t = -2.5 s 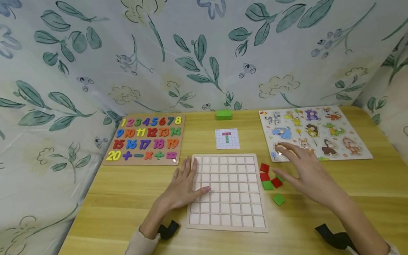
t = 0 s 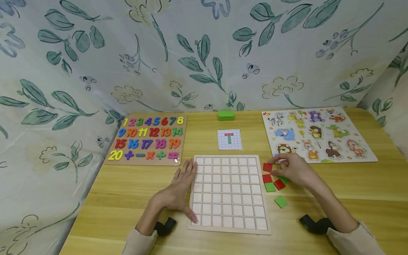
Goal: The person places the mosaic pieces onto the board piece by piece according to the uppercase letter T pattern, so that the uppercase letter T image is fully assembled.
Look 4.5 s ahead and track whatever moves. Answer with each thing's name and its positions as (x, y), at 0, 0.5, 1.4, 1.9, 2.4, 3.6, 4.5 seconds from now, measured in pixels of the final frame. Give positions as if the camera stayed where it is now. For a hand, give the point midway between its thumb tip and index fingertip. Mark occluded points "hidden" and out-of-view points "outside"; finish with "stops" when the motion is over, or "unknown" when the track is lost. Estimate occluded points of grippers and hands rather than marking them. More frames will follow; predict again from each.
red square tile: (267, 167) (267, 167) (243, 167) (236, 169) stops
right hand: (273, 169) (272, 169) (249, 168) (242, 170) (240, 170) (272, 176) (273, 175)

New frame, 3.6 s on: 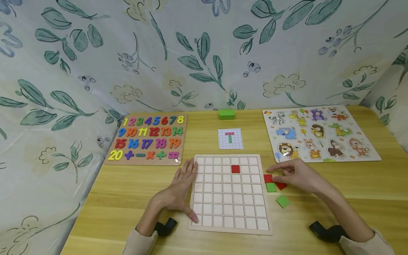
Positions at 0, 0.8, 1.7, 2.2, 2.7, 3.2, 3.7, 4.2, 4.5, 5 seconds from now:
red square tile: (268, 178) (270, 174) (269, 173) (269, 173) (270, 171) (270, 171) (249, 170) (229, 168) stops
right hand: (273, 175) (274, 175) (275, 174) (274, 173) (275, 171) (275, 173) (254, 171) (234, 170) (231, 170) (230, 170)

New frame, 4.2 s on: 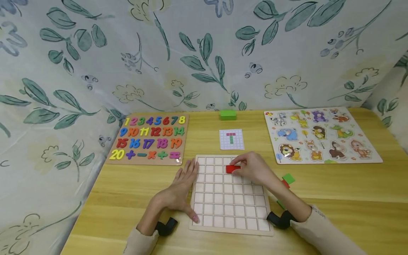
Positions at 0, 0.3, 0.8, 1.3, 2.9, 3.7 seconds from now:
right hand: (235, 170) (232, 171) (232, 171) (230, 171) (286, 187) (287, 187)

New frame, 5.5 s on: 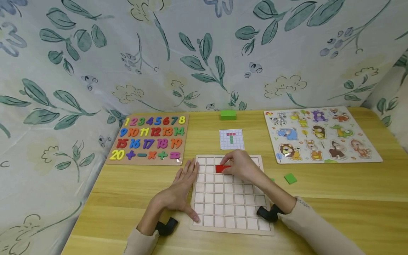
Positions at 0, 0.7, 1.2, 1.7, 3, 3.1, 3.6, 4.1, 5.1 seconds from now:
green square tile: (290, 178) (290, 178) (290, 178) hidden (292, 179) (292, 179) (278, 175) (237, 177) (228, 178)
right hand: (224, 171) (222, 171) (225, 167) (267, 169) (298, 180) (298, 180) (284, 176) (243, 180) (234, 181)

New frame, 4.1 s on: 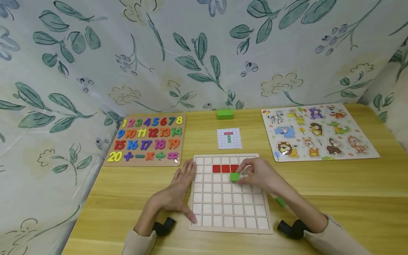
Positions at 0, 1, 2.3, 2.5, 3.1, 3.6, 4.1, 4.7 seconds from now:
green square tile: (235, 176) (226, 177) stops
green square tile: (280, 202) (280, 202) (280, 202) (280, 202) (282, 199) (274, 185) (232, 187) (227, 187)
right hand: (241, 179) (232, 180) (270, 179) (282, 190) (286, 200) (278, 187) (238, 189) (230, 191)

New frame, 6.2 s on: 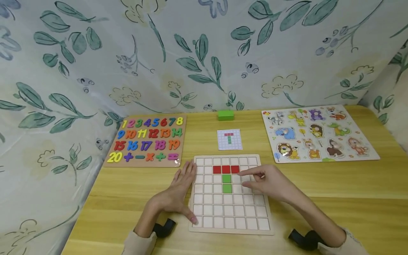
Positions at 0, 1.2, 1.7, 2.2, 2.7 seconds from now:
green square tile: hidden (271, 180) (237, 193) (229, 199) (227, 199)
right hand: (243, 182) (277, 181) (243, 196) (234, 202) (232, 202)

